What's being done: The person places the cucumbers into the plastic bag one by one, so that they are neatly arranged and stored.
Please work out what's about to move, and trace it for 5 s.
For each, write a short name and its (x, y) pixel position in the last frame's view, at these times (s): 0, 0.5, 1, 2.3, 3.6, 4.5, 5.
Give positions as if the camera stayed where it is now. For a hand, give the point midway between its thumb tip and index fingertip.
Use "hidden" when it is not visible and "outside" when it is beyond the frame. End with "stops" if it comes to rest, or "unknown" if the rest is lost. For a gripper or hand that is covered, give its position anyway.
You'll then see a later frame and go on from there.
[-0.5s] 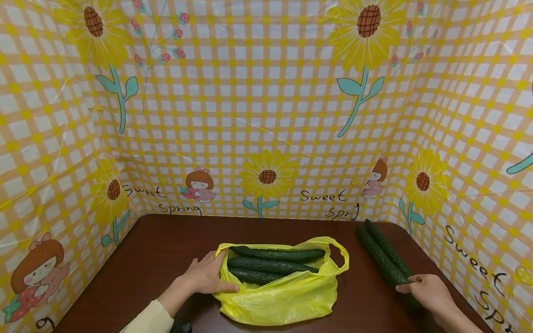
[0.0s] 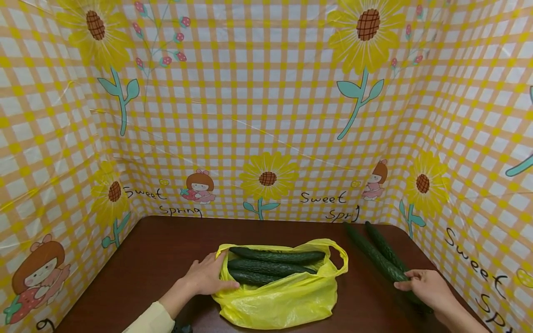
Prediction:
dark green cucumber: (373, 259) (361, 252) (349, 245) (286, 257) (274, 256) stops

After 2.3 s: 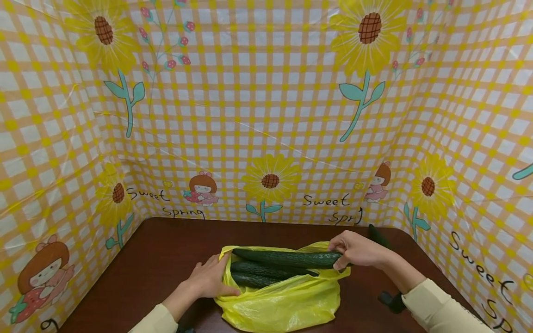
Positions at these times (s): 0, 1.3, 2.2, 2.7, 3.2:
dark green cucumber: (288, 259) (277, 258) stops
right hand: (347, 262) (320, 258) (338, 248) (369, 248) (396, 254)

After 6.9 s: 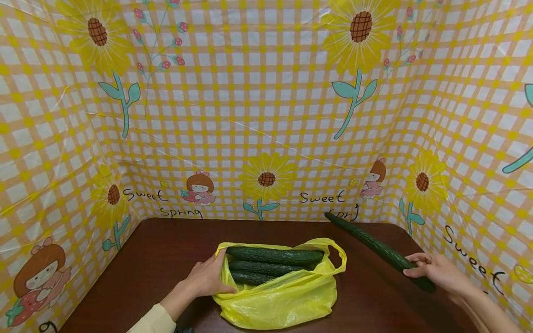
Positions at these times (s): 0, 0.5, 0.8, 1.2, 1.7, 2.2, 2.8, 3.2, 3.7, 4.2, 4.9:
long dark green cucumber: (382, 250) (366, 249) (354, 248) (333, 249) (298, 257) (284, 262) (281, 266) (280, 268) stops
right hand: (413, 261) (401, 256) (391, 256) (371, 256) (348, 258) (335, 255) (321, 263) (326, 267) (338, 275) (352, 273) (352, 273)

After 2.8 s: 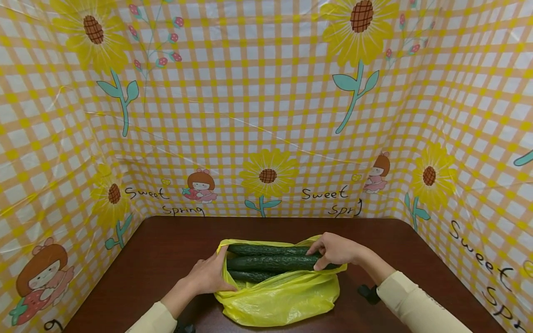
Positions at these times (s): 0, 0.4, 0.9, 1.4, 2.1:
right hand: (323, 260) (329, 265) (341, 273) (355, 270) (355, 270)

